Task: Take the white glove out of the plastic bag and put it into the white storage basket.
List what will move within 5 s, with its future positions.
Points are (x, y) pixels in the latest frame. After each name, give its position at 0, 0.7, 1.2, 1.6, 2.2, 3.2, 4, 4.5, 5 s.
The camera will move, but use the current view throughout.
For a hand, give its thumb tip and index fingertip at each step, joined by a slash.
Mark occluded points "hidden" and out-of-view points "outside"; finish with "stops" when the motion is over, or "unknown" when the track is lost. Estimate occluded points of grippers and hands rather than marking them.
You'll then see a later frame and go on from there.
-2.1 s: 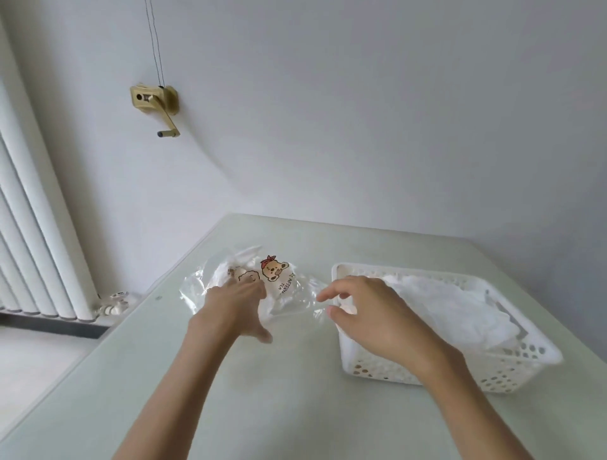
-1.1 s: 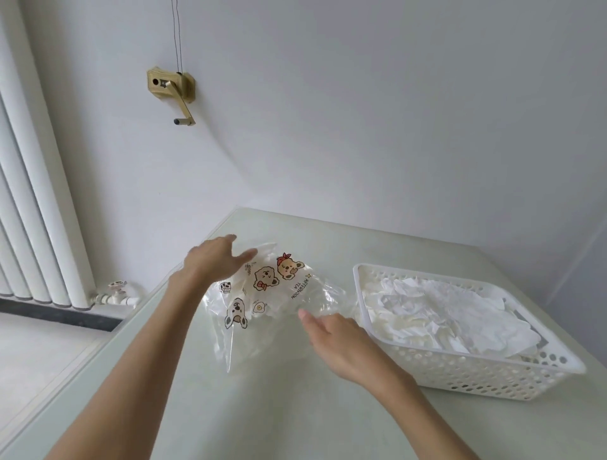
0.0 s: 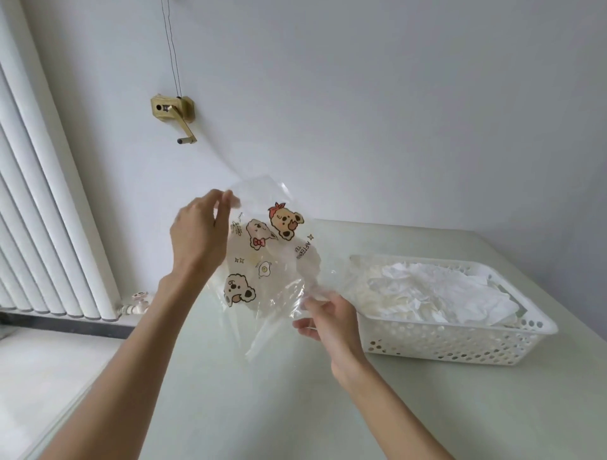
clear plastic bag with bear print: (266, 266) (254, 303) (268, 280) (254, 274) (254, 274) (252, 268) (265, 276) stops
white glove: hidden (279, 320) (289, 313) (296, 306) (310, 291) (305, 287) (320, 239) (368, 255) (425, 247)
left hand: (224, 188)/(234, 200) (256, 287)/(244, 261) (272, 285)/(268, 269) (292, 317)/(310, 286) (304, 285)/(301, 260) (281, 295)/(292, 276) (298, 289)/(298, 279) (330, 221)/(335, 246) (414, 199)/(417, 223)
right hand: (302, 298)/(305, 289) (299, 317)/(318, 331) (301, 335)/(319, 332) (316, 298)/(318, 306) (320, 249)/(317, 255) (303, 254)/(314, 267) (335, 210)/(332, 217) (400, 236)/(400, 250) (403, 264)/(422, 224)

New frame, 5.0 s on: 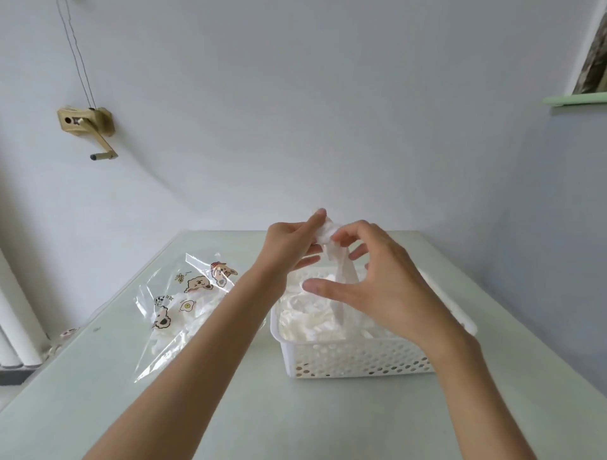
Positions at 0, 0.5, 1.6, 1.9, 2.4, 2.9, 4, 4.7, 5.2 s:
white glove: (337, 261) (385, 276) (412, 291) (374, 280) (265, 258) (352, 297) (350, 306) (360, 303) (346, 309)
left hand: (326, 210)/(334, 234) (302, 193)/(323, 231) (394, 297)/(392, 220) (359, 261)/(370, 221) (257, 208)/(274, 214) (348, 262)/(328, 269) (287, 283)/(303, 270) (343, 285)/(341, 258) (347, 338)/(335, 289)
right hand: (306, 285)/(328, 238) (371, 242)/(363, 237) (386, 244)/(373, 239) (365, 222)/(353, 221) (307, 196)/(300, 198) (400, 270)/(401, 272) (414, 289)/(398, 267) (420, 281)/(396, 259) (372, 331)/(369, 287)

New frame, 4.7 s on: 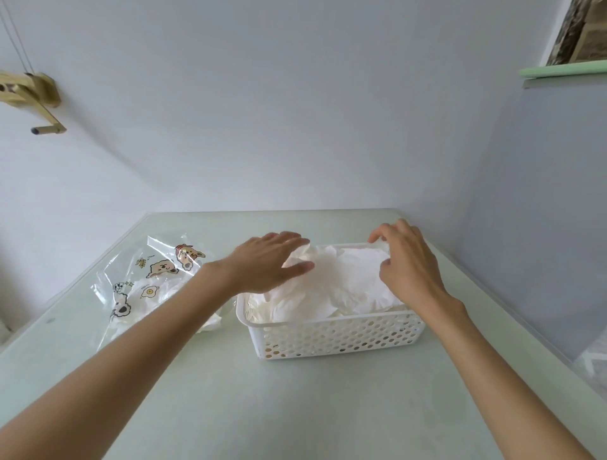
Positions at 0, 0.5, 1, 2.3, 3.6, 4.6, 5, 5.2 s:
clear plastic bag with bear print: (152, 285) (152, 285) (152, 285) (123, 274) (133, 273) (155, 279) stops
white glove: (327, 282) (312, 289) (312, 289) (312, 289) (312, 289) hidden hidden hidden
white glove: hidden hidden hidden (107, 314) (148, 296) (222, 229) (312, 251) (319, 246)
left hand: (313, 264)/(312, 237) (318, 317)/(307, 269) (181, 300)/(187, 276) (169, 294)/(152, 276) (179, 309)/(178, 280) (248, 223)/(258, 232) (297, 271)/(272, 200) (337, 263)/(346, 217)
right hand: (390, 257)/(368, 237) (343, 309)/(342, 265) (331, 256)/(309, 253) (171, 274)/(184, 267) (202, 231)/(213, 253) (244, 236)/(266, 217) (324, 215)/(323, 221) (308, 200)/(307, 205)

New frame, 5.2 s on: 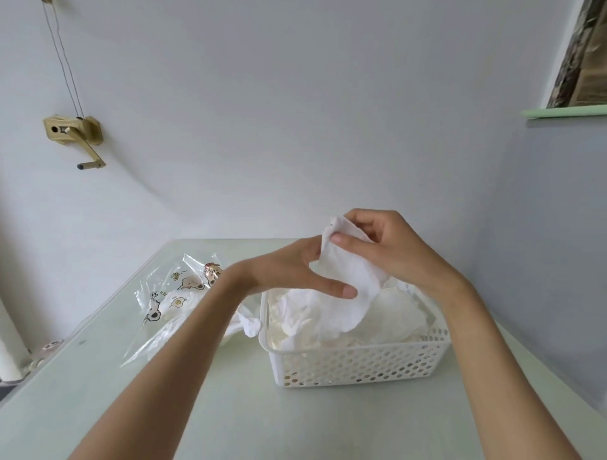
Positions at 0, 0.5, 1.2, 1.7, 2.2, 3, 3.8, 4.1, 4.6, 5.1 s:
clear plastic bag with bear print: (180, 302) (180, 302) (180, 302) (180, 302) (180, 302) (180, 302) (185, 297) (172, 296) (177, 317) (177, 317)
white glove: (346, 280) (323, 250) (344, 306) (340, 312) (343, 308) (335, 315) (335, 315) (335, 315) hidden hidden
white glove: hidden hidden hidden hidden hidden hidden (237, 334) (223, 306) (248, 278) (234, 289)
left hand: (357, 294)/(364, 250) (278, 217)/(278, 243) (325, 247)/(322, 243) (294, 296)/(302, 294) (302, 287)/(299, 293) (330, 345)/(323, 292) (199, 335)/(202, 292) (201, 319)/(202, 299) (220, 341)/(221, 285) (208, 256)/(218, 275)
right hand: (331, 235)/(329, 240) (340, 174)/(337, 190) (391, 271)/(396, 274) (394, 279)/(393, 264) (395, 280)/(392, 267) (352, 339)/(353, 296) (230, 317)/(228, 319) (239, 269)/(237, 276) (270, 246)/(252, 257) (274, 245)/(281, 236)

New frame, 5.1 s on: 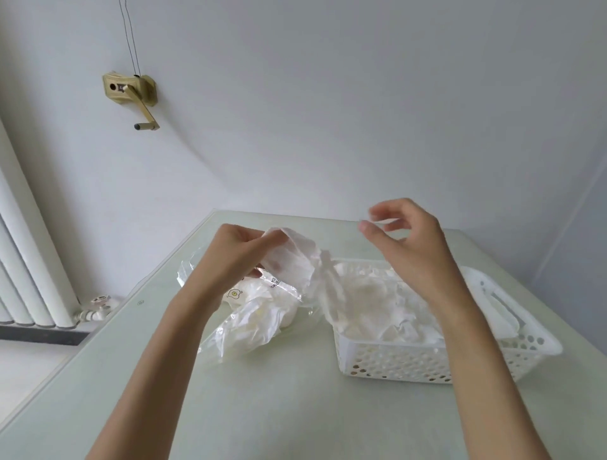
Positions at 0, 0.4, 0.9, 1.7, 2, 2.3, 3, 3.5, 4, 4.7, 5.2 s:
clear plastic bag with bear print: (245, 304) (245, 304) (245, 304) (245, 304) (245, 304) (245, 304) (245, 304) (245, 304) (245, 304) (221, 281) (223, 282)
white glove: (305, 267) (309, 269) (430, 308) (475, 288) (470, 285) (436, 247) (425, 296) (419, 305) stops
white glove: hidden hidden hidden hidden hidden hidden hidden hidden hidden (246, 318) (272, 298)
left hand: (284, 229)/(294, 250) (294, 230)/(305, 251) (371, 207)/(398, 233) (441, 220)/(422, 262) (429, 227)/(414, 252) (368, 190)/(348, 209) (408, 256)/(409, 254) (402, 305)/(400, 269) (286, 306)/(272, 262) (222, 289)/(227, 294) (241, 299)/(239, 301)
right hand: (360, 223)/(366, 215) (315, 252)/(312, 245) (415, 247)/(397, 251) (476, 219)/(471, 225) (443, 231)/(426, 225) (405, 169)/(401, 184) (463, 270)/(468, 274) (431, 305)/(426, 270) (430, 271)/(418, 251) (261, 306)/(278, 303) (292, 230)/(294, 245)

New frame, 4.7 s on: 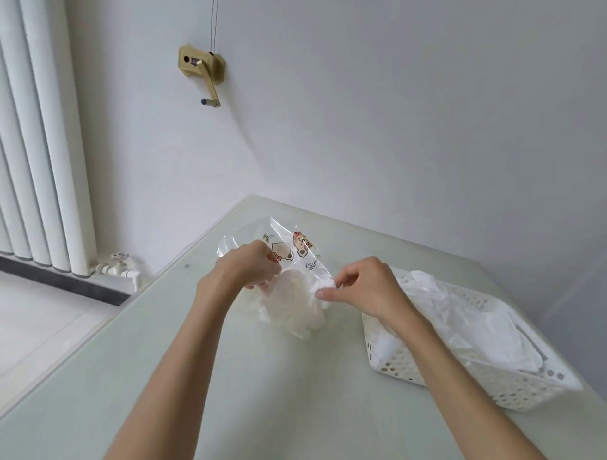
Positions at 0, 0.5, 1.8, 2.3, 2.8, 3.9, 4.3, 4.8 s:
white glove: (299, 299) (328, 286) (416, 293) (500, 310) (488, 310) (444, 312) (443, 312) (451, 314)
left hand: (273, 269)/(277, 274) (290, 282)/(286, 283) (392, 288)/(406, 294) (510, 302)/(493, 238) (465, 261)/(459, 278) (457, 253)/(448, 248) (433, 326)/(414, 315) (452, 340)/(439, 290)
right hand: (314, 292)/(330, 292) (358, 229)/(357, 242) (459, 257)/(450, 255) (526, 241)/(500, 233) (536, 242)/(516, 257) (509, 295)/(510, 300) (502, 301)/(501, 299) (457, 319)/(454, 279)

